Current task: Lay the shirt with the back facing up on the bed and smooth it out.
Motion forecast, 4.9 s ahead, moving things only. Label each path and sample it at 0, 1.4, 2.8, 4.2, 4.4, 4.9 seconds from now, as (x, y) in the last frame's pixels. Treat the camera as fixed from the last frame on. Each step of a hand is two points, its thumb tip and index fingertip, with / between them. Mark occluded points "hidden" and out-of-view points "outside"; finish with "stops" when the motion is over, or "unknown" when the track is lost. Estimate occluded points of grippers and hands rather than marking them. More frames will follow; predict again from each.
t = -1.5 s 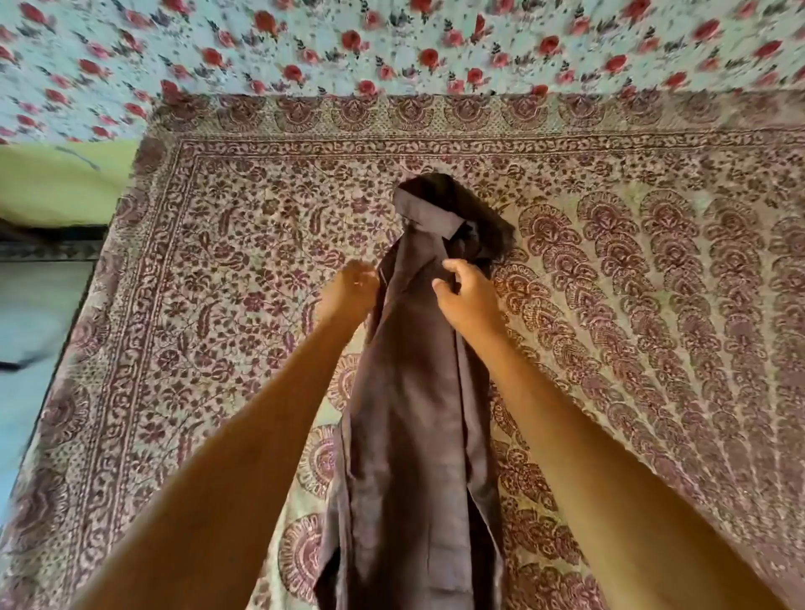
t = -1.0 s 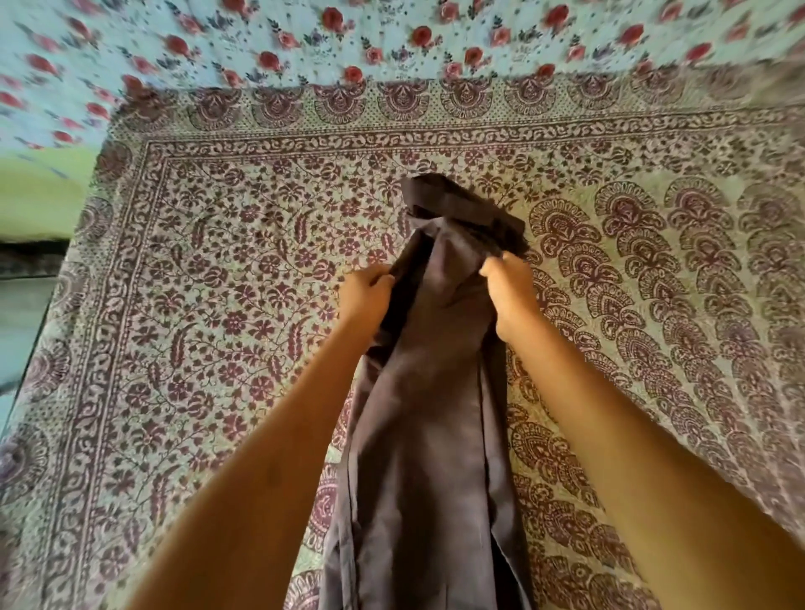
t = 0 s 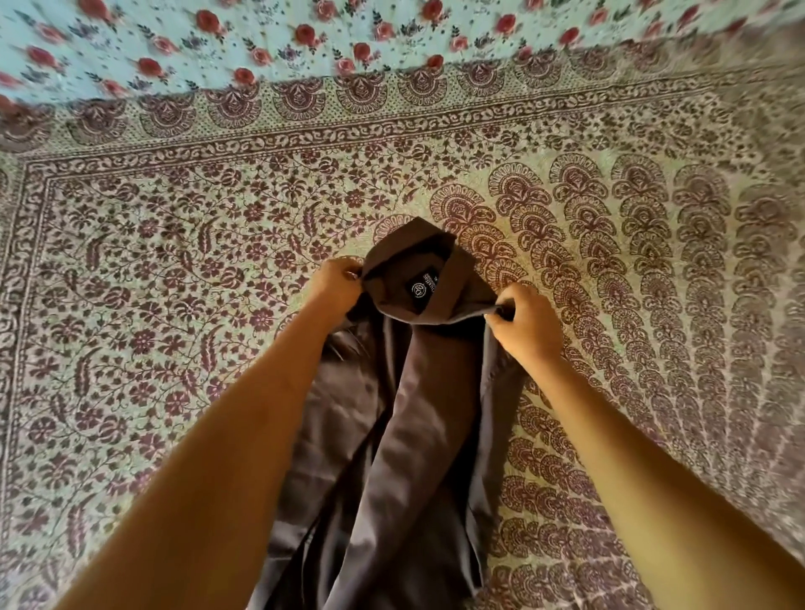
dark brown long-sleeved shirt: (396, 447) hidden (595, 480) (549, 472) (514, 468) (600, 481)

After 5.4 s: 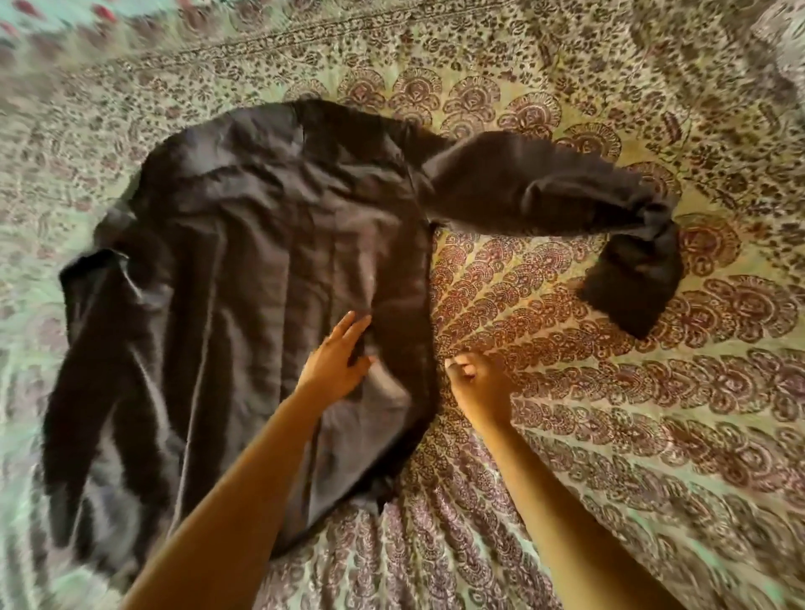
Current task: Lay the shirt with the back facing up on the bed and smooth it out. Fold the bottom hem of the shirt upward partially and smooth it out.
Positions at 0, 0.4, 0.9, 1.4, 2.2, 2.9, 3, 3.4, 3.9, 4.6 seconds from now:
dark brown long-sleeved shirt: (258, 314) (257, 328) (232, 341) (227, 363) (230, 374) (232, 379) (232, 387) (188, 410) (212, 393) (232, 382)
left hand: (373, 356)/(366, 316) (243, 459)/(254, 422) (82, 539)/(75, 506) (73, 559)/(75, 548) (116, 595)/outside outside outside (171, 550)/(178, 540) (163, 493)/(175, 480) outside/(244, 608)
right hand: (451, 357)/(454, 358) (371, 451)/(386, 436) (373, 486)/(397, 491) (433, 521)/(450, 527) (364, 591)/(385, 587) outside outside (282, 529)/(284, 527) (300, 558)/(279, 506) outside/(307, 583)

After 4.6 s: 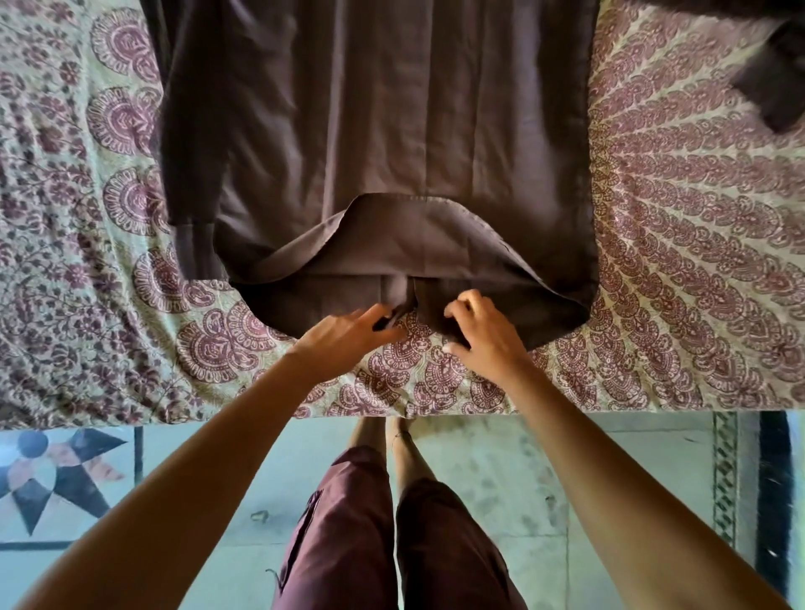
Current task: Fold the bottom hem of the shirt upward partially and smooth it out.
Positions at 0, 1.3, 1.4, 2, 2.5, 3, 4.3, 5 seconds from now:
dark brown long-sleeved shirt: (402, 107) (403, 119) (404, 121) (406, 121) (404, 122) (402, 118) (406, 130) (406, 136)
left hand: (354, 340)/(401, 331) (402, 325)/(403, 323) (410, 326)/(413, 320) (388, 365)/(416, 355) (360, 351)/(375, 344) (227, 292)/(222, 278) (347, 374)/(354, 378) (323, 311)/(316, 274)
right hand: (452, 344)/(454, 319) (467, 305)/(471, 305) (465, 308)/(468, 309) (446, 353)/(433, 344) (429, 358)/(433, 357) (519, 286)/(524, 265) (429, 369)/(438, 367) (587, 307)/(602, 305)

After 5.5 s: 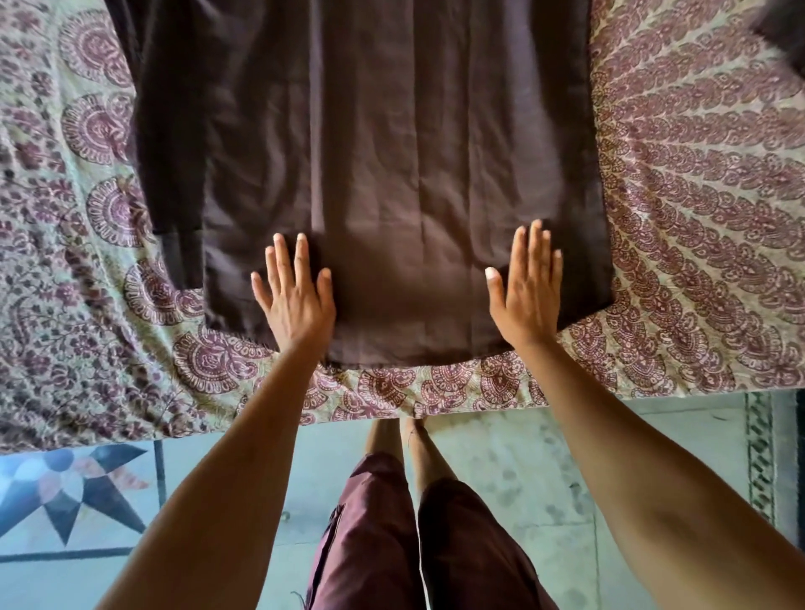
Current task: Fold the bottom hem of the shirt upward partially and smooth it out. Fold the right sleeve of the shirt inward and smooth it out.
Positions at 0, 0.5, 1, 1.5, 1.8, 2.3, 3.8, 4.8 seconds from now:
dark brown long-sleeved shirt: (396, 138) (402, 116) (331, 56) (287, 40) (329, 39) (363, 25) (400, 95) (403, 35)
left hand: (324, 271)/(298, 239) (212, 276)/(193, 258) (38, 227)/(31, 227) (23, 234)/(1, 212) (115, 161)/(129, 167) (191, 156)/(180, 165) (264, 244)/(224, 218) (485, 54)/(470, 25)
right hand: (492, 267)/(525, 233) (498, 266)/(533, 242) (289, 241)/(313, 215) (220, 210)/(250, 180) (233, 177)/(267, 163) (365, 178)/(388, 145) (548, 224)/(590, 197) (532, 34)/(547, 6)

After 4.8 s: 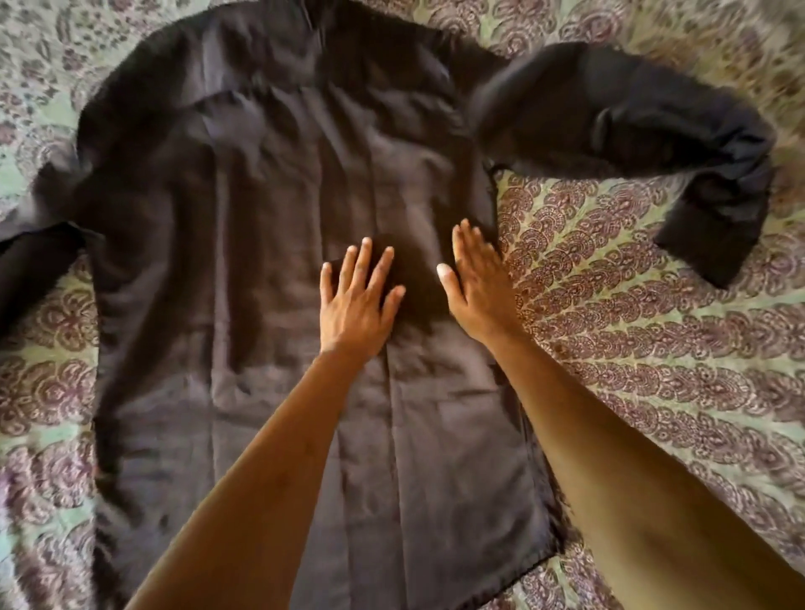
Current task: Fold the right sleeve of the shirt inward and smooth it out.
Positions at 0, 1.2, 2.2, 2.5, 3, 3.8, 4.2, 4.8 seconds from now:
dark brown long-sleeved shirt: (308, 289) (323, 256) (315, 280) (316, 285) (330, 311) (310, 273) (303, 261) (312, 291)
left hand: (398, 290)/(385, 252) (457, 282)/(477, 245) (331, 259)/(320, 217) (330, 304)/(320, 265) (212, 290)/(188, 251) (54, 159)/(49, 159) (155, 259)/(142, 219) (139, 386)/(114, 352)
right hand: (444, 264)/(459, 230) (479, 361)/(518, 334) (491, 264)/(507, 252) (422, 290)/(442, 250) (355, 289)/(380, 248) (204, 218)/(216, 179) (216, 212)/(222, 176) (318, 302)/(332, 261)

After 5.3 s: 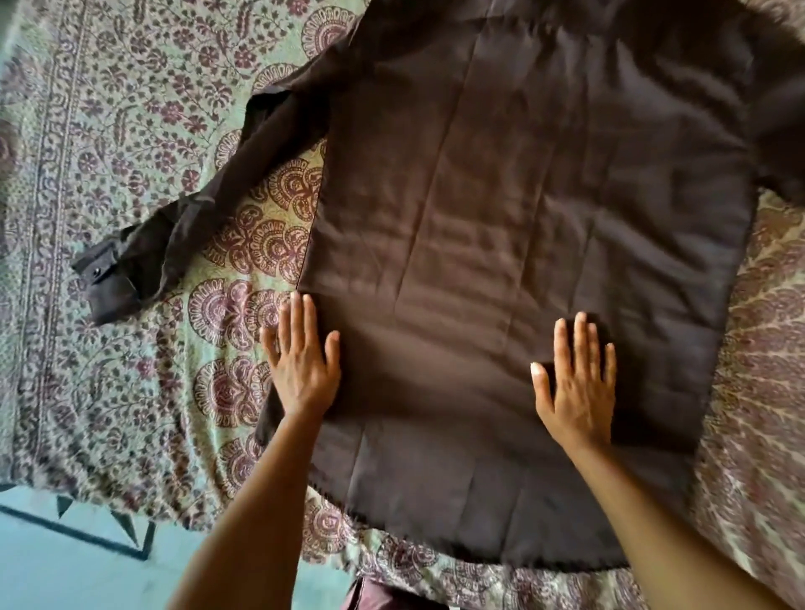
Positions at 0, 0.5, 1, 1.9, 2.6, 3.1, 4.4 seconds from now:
dark brown long-sleeved shirt: (516, 252) (507, 255) (510, 266) (513, 195) (512, 194) (507, 175) (533, 187)
left hand: (335, 334)/(307, 303) (360, 370)/(334, 335) (469, 177)/(463, 142) outside (482, 40)/(470, 38) outside outside
right hand: (536, 362)/(564, 323) (598, 379)/(642, 358) (640, 191)/(681, 162) outside outside outside outside

